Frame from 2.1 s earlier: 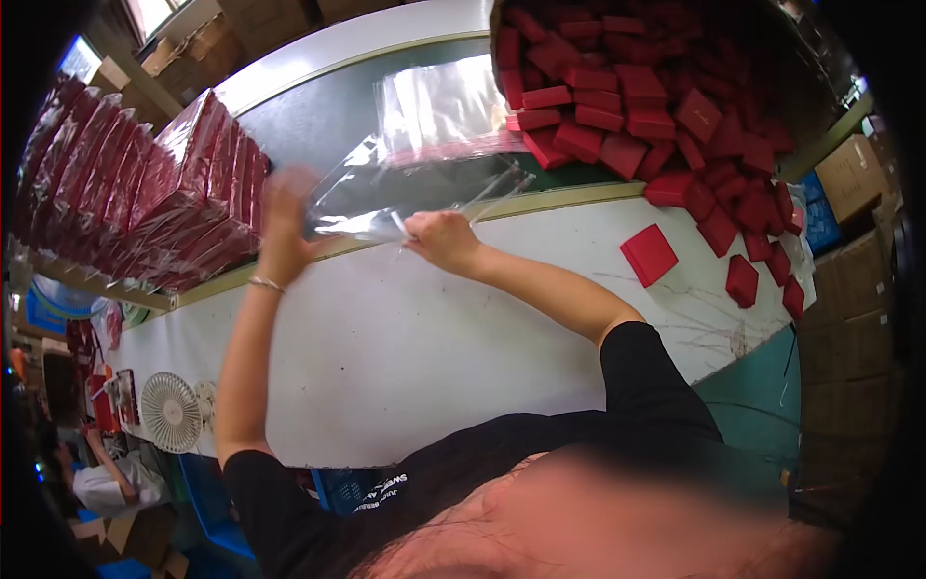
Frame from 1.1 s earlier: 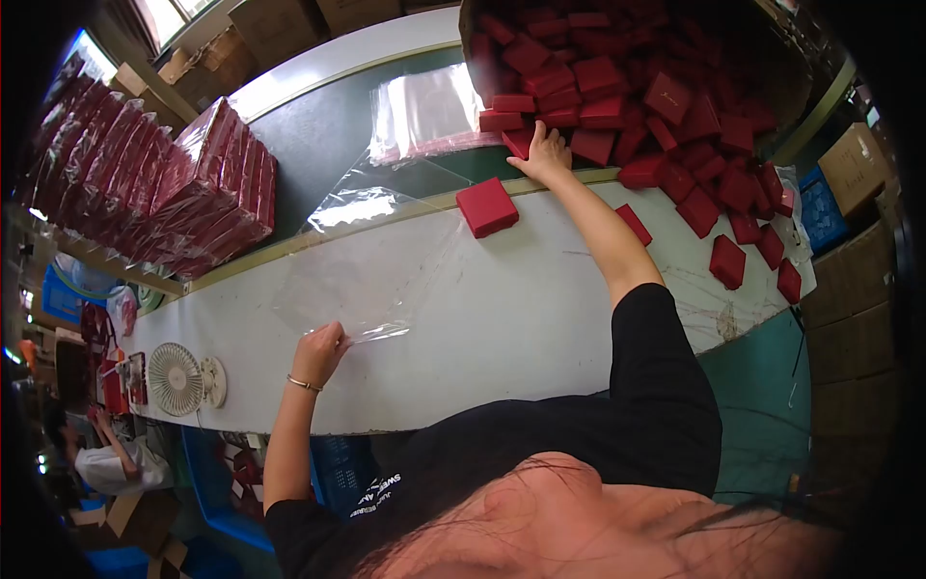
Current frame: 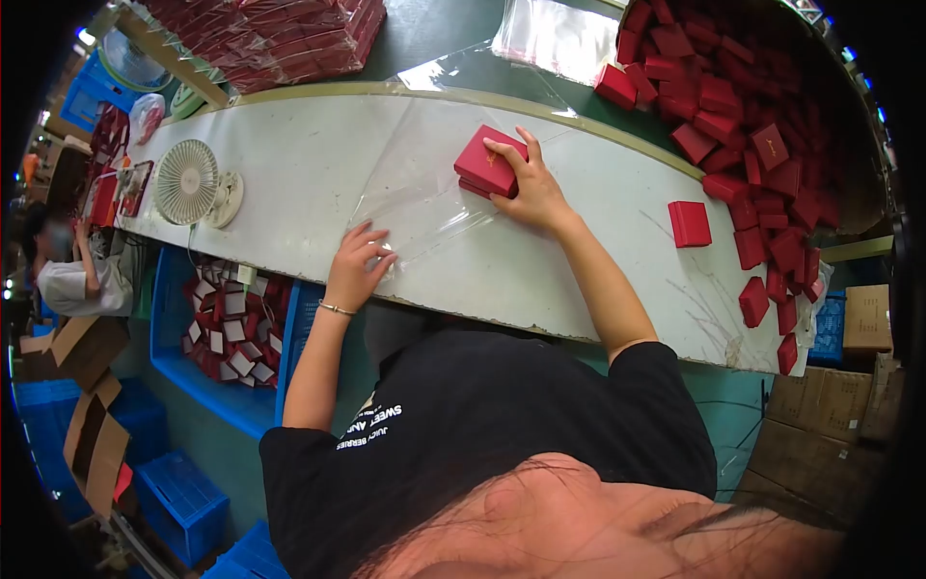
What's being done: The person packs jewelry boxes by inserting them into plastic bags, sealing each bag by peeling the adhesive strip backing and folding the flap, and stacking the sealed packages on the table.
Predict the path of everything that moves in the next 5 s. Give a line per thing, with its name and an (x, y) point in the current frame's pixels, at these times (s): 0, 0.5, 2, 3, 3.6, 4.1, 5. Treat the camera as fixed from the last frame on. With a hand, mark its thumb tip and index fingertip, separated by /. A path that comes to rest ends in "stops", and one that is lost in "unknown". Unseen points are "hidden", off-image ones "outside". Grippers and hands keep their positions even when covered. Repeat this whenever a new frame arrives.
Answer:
clear plastic bag: (427, 188) (430, 185) (463, 165) (458, 174) (476, 170) (488, 161) (474, 180)
red jewelry box: (479, 184) (479, 185) (451, 142) hidden hidden hidden hidden
red jewelry box: (489, 156) (496, 159) (467, 120) (468, 111) (451, 102) stops
red jewelry box: hidden hidden hidden hidden hidden (693, 172) (611, 183)
red jewelry box: hidden hidden hidden hidden hidden (730, 173) (623, 166)
left hand: (392, 259)/(385, 252) (389, 260)/(383, 256) (428, 284)/(452, 233) (415, 280)/(445, 221) (416, 263)/(444, 203) (431, 259)/(460, 200) (416, 269)/(447, 210)
right hand: (497, 198)/(489, 145) (501, 199)/(498, 145) (467, 154)/(489, 101) (464, 143)/(474, 110) (728, 180)/(758, 179) (693, 187)/(716, 180) (623, 205)/(629, 139)

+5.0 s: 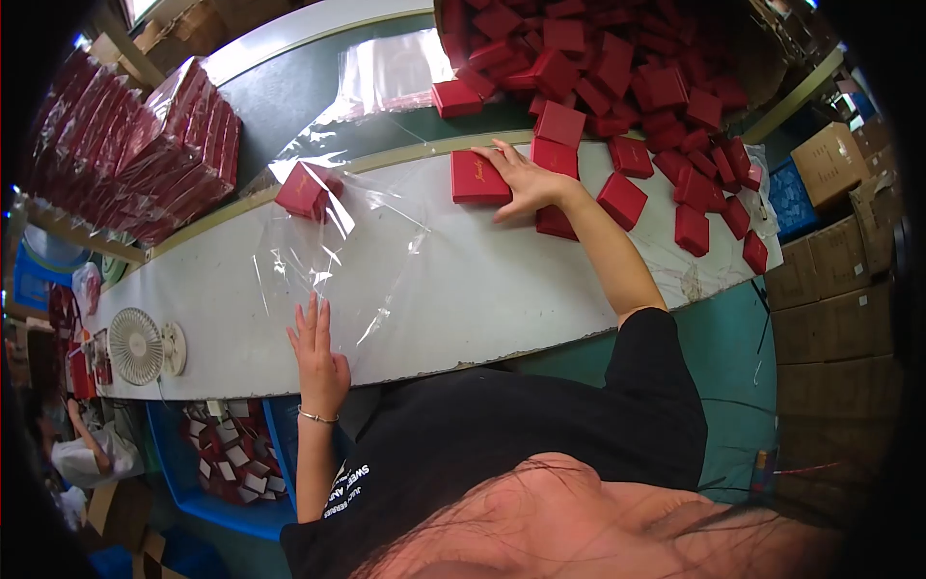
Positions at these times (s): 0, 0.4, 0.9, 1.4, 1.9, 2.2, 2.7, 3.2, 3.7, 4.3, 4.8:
clear plastic bag: (340, 261) (331, 261) (331, 261) (331, 256) (331, 258) (332, 253) (329, 254) (301, 260) (314, 255) (320, 265) (325, 264)
red jewelry box: (479, 193) (479, 193) (437, 205) hidden hidden hidden hidden hidden hidden hidden hidden
red jewelry box: (479, 172) (463, 147) (456, 184) (284, 248) (278, 239) stops
red jewelry box: (557, 221) (557, 221) (557, 221) (557, 221) (557, 221) (557, 221) (557, 221) (374, 330) hidden hidden hidden
red jewelry box: (554, 159) (554, 159) (554, 159) (554, 159) (546, 164) (499, 162) (532, 192) (396, 286) (273, 290) (260, 289) (260, 289)
red jewelry box: hidden hidden hidden hidden (520, 112) (520, 112) (520, 112) (520, 112) (520, 112) (520, 112) (558, 135)
left hand: (328, 359)/(325, 300) (325, 358)/(321, 302) (333, 364)/(343, 311) (342, 360)/(322, 300) (328, 359)/(312, 301) (328, 353)/(317, 294) (326, 359)/(319, 300) (320, 360)/(298, 303) (341, 347)/(340, 298) (330, 356)/(324, 303) (330, 352)/(322, 297)
right hand: (498, 209)/(475, 143) (454, 186)/(473, 127) (462, 231)/(470, 149) (306, 277)/(287, 234) (521, 193)/(555, 137) (498, 194)/(521, 141) (519, 213)/(554, 166) (443, 330)/(393, 257) (296, 325)/(276, 280) (445, 199)/(443, 174) (552, 152)/(585, 113)

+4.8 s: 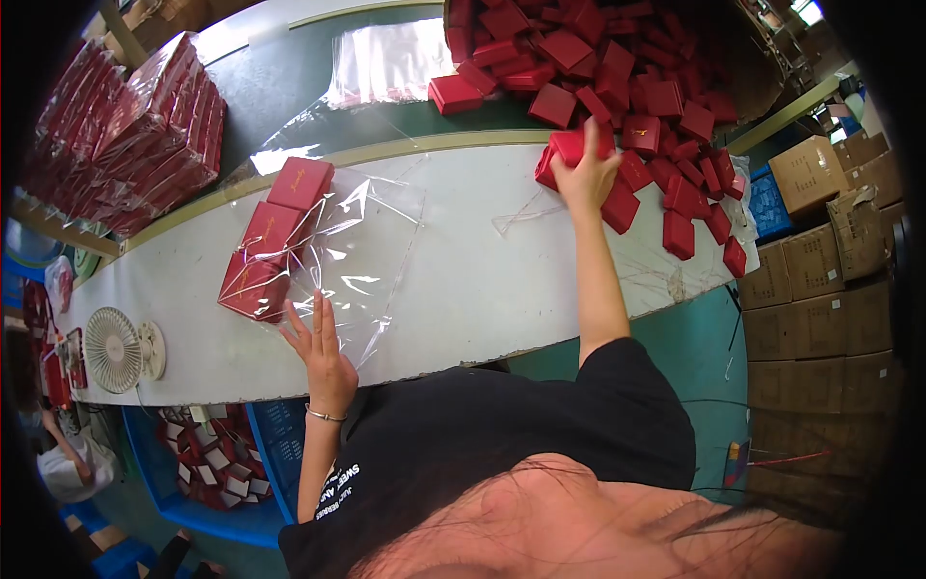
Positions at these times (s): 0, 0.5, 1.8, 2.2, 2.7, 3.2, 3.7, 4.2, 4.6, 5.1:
clear plastic bag: (326, 261) (310, 254) (306, 256) (314, 248) (314, 257) (318, 261) (323, 265) (318, 258) (316, 259) (314, 265)
red jewelry box: (550, 169) (450, 222) hidden hidden hidden hidden hidden hidden hidden hidden
red jewelry box: (579, 143) (431, 210) (321, 265) (339, 200) stops
red jewelry box: (619, 207) (619, 207) (619, 207) (619, 207) (619, 207) (619, 207) (619, 207) (619, 207) (430, 296) hidden
red jewelry box: (634, 171) (634, 171) (634, 171) (634, 171) (634, 171) (639, 152) (598, 189) (545, 211) (428, 272) (306, 249)
right hand: (557, 155)/(594, 120) (475, 208)/(446, 166) (346, 280)/(332, 231) (345, 228)/(362, 184) (430, 239)/(444, 185) (629, 174)/(650, 136) (585, 223)/(603, 165) (524, 251)/(553, 189) (452, 318)/(427, 260) (381, 282)/(384, 224)

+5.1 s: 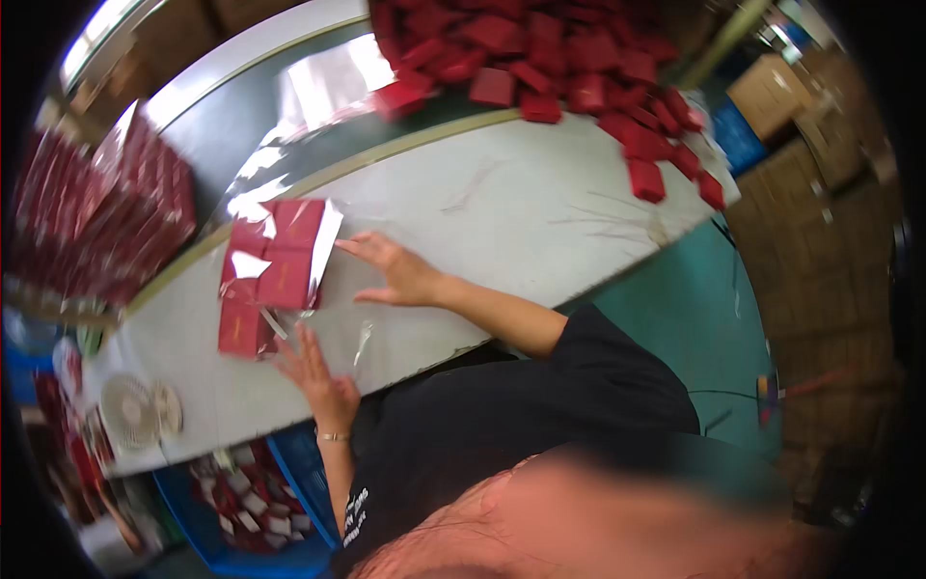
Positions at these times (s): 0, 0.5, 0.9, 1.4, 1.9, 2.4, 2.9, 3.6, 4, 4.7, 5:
clear plastic bag: (297, 289) (296, 283) (284, 291) (284, 295) (284, 295) (290, 285) (280, 287) (282, 287) (271, 297) (349, 244) (347, 253)
red jewelry box: (252, 224) (252, 224) (252, 224) (252, 224) (252, 224) (252, 224) (252, 224) (252, 224) (252, 224) (366, 177) (366, 176)
red jewelry box: (243, 269) (243, 269) (243, 269) (243, 269) (243, 269) (243, 269) (243, 269) (243, 269) (243, 269) (321, 205) (320, 205)
red jewelry box: (242, 327) (242, 327) (242, 327) (242, 327) (242, 327) (242, 327) (242, 327) (242, 327) (242, 327) (278, 237) (278, 238)
red jewelry box: (299, 224) (299, 224) (299, 224) (299, 224) (299, 224) (299, 224) (299, 224) (299, 224) (299, 224) (397, 215) (398, 214)
red jewelry box: (287, 276) (287, 276) (287, 276) (287, 276) (287, 276) (287, 276) (287, 276) (287, 276) (287, 276) (347, 248) (348, 247)
red jewelry box: (645, 179) (634, 171) (442, 187) (401, 307) (410, 288) (386, 298) (339, 348) hidden hidden hidden hidden
red jewelry box: hidden hidden hidden (440, 244) (453, 235) (418, 260) (349, 311) (310, 323) (275, 327) (305, 279) (302, 282)
left hand: (334, 378)/(306, 328) (334, 376)/(305, 335) (343, 369)/(315, 343) (420, 331)/(388, 280) (429, 311)/(390, 260) (333, 364)/(336, 334) (322, 370)/(295, 334) (334, 358)/(319, 328) (338, 353)/(269, 352) (338, 292)/(269, 280) (318, 360)/(308, 354)
right hand: (360, 289)/(350, 234) (621, 146)/(639, 127) (483, 198)/(456, 173) (450, 212)/(426, 210) (455, 263)/(430, 215) (409, 294)/(412, 230) (377, 338)/(327, 300) (359, 345)/(338, 326) (325, 223)/(303, 185) (427, 250)/(406, 207) (393, 327)/(376, 307)

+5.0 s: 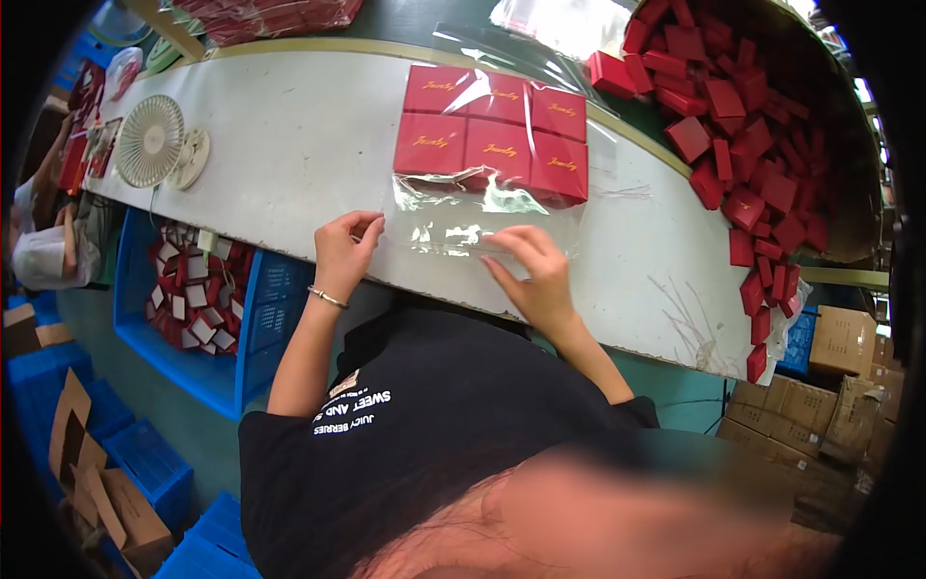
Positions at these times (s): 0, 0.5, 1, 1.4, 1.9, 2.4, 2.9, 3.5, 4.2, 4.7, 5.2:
clear plastic bag: (489, 156) (482, 162) (492, 160) (496, 165) (496, 165) (505, 138) (490, 122) (487, 123) (483, 115) (461, 139) (308, 177)
red jewelry box: (558, 111) (558, 111) (558, 111) (558, 111) (558, 111) (562, 112) (551, 99) (558, 98) (557, 94) (565, 103) (478, 58)
red jewelry box: (499, 97) (499, 97) (499, 97) (499, 97) (499, 97) (502, 98) (492, 88) (503, 85) (501, 82) (486, 102) (409, 92)
red jewelry box: (438, 90) (438, 90) (438, 90) (438, 90) (438, 90) (439, 89) (429, 81) (443, 78) (440, 76) (404, 109) (309, 142)
red jewelry box: (560, 164) (560, 164) (560, 164) (560, 164) (560, 164) (561, 163) (552, 149) (561, 146) (558, 142) (557, 171) (502, 135)
red jewelry box: (499, 152) (499, 152) (499, 152) (499, 152) (499, 152) (497, 152) (488, 139) (503, 134) (501, 130) (482, 181) (431, 168)
red jewelry box: (431, 143) (431, 143) (431, 143) (431, 143) (431, 143) (431, 141) (423, 131) (440, 126) (443, 123) (407, 188) (335, 210)
adhesive strip backing: hidden (381, 238) (526, 254) (727, 360) hidden hidden hidden hidden hidden hidden hidden
left hand: (382, 224)/(375, 211) (367, 241)/(372, 235) (372, 222)/(378, 232) (338, 204)/(340, 192) (373, 214)/(395, 212) (383, 177)/(368, 183) (367, 134)/(366, 150) (384, 152)/(374, 139) (434, 114)/(387, 82) (372, 164)/(361, 131) (275, 234)/(266, 200)
right hand: (489, 255)/(493, 227) (372, 238)/(376, 232) (558, 256)/(565, 249) (742, 366)/(739, 370) (595, 242)/(586, 237) (600, 204)/(607, 208) (596, 162)/(595, 182) (585, 175)/(594, 168) (570, 134)/(573, 115) (570, 177)/(591, 134) (475, 158)/(474, 112)

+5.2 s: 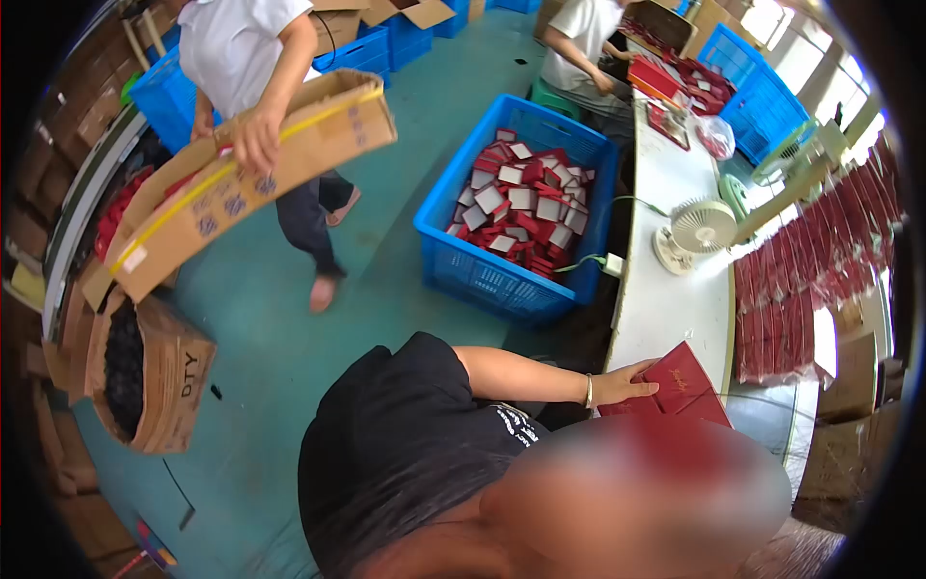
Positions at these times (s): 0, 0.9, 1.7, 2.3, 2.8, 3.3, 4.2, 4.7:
clear plastic bag: (668, 391) (738, 396) (859, 348) (842, 349) (834, 340) stops
red jewelry box: (722, 492) (771, 372) hidden hidden hidden hidden hidden hidden
red jewelry box: (704, 452) (722, 356) hidden hidden hidden hidden hidden hidden
red jewelry box: (677, 376) (686, 346) hidden hidden hidden hidden hidden hidden
red jewelry box: (679, 515) (734, 436) hidden hidden hidden hidden hidden hidden
red jewelry box: (661, 475) (688, 411) hidden hidden hidden hidden hidden hidden
red jewelry box: (634, 401) (655, 392) hidden hidden hidden hidden hidden hidden
left hand: (661, 386)/(666, 362) (682, 367)/(693, 386) (850, 318)/(830, 307) (840, 319)/(811, 299) (825, 409)/(798, 468) (632, 370)/(608, 363) (820, 435)/(804, 557) (701, 452)/(718, 462)
right hand: (662, 500)/(691, 496) (645, 528)/(664, 523) (650, 528)/(671, 526) (650, 527)/(672, 525) (649, 525)/(672, 522) (646, 528)/(667, 525) stops

